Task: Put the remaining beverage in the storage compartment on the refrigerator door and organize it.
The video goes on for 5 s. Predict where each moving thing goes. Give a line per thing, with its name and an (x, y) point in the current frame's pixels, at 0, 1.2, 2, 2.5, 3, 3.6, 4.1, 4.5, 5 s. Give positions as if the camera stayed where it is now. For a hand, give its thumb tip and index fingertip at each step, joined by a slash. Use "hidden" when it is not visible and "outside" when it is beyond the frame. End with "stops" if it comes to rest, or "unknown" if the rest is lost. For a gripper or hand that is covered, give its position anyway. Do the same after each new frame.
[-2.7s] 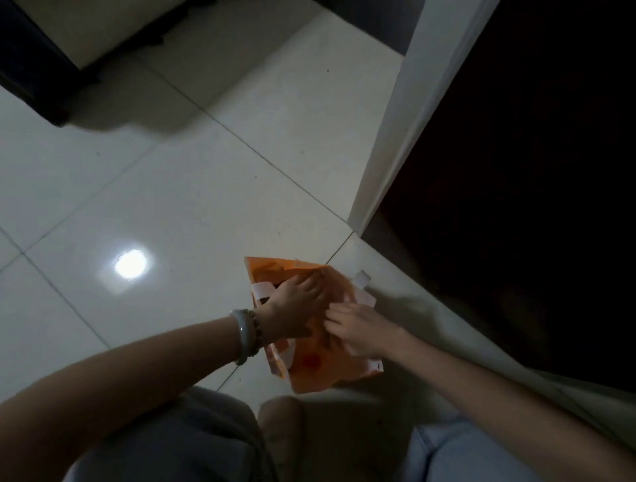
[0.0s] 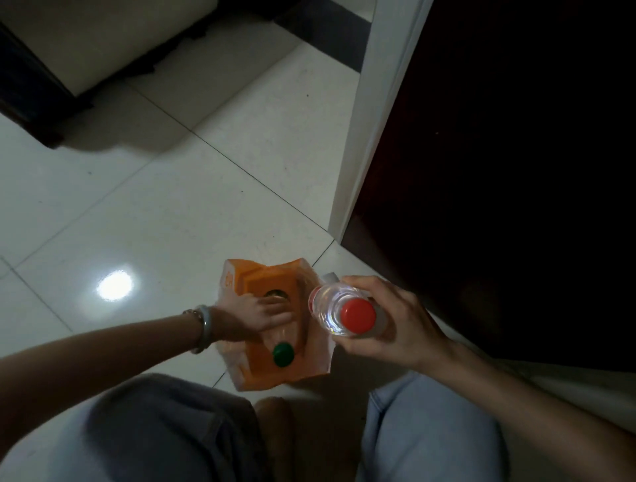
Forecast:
orange bag: (275, 326) (294, 301) stops

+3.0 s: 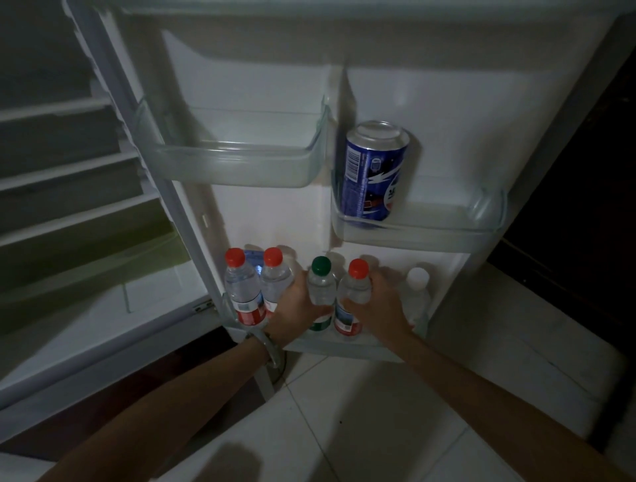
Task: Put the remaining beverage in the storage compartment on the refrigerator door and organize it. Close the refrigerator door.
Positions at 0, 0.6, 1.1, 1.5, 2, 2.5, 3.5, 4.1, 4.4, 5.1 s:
dark red refrigerator door: (336, 169) (336, 169) (336, 169) (336, 169) (336, 169) (311, 139) (211, 269) (58, 217) (46, 200) (56, 164)
left hand: (333, 295)/(324, 286) (325, 321)/(308, 276) (349, 363)/(343, 308) (409, 348)/(417, 292) (484, 280)/(477, 224) (484, 319)/(480, 265) outside unknown
right hand: (344, 290)/(360, 280) (354, 306)/(368, 275) (379, 368)/(395, 315) (482, 334)/(497, 283) (546, 294)/(565, 237) (551, 339)/(572, 274) outside outside outside outside

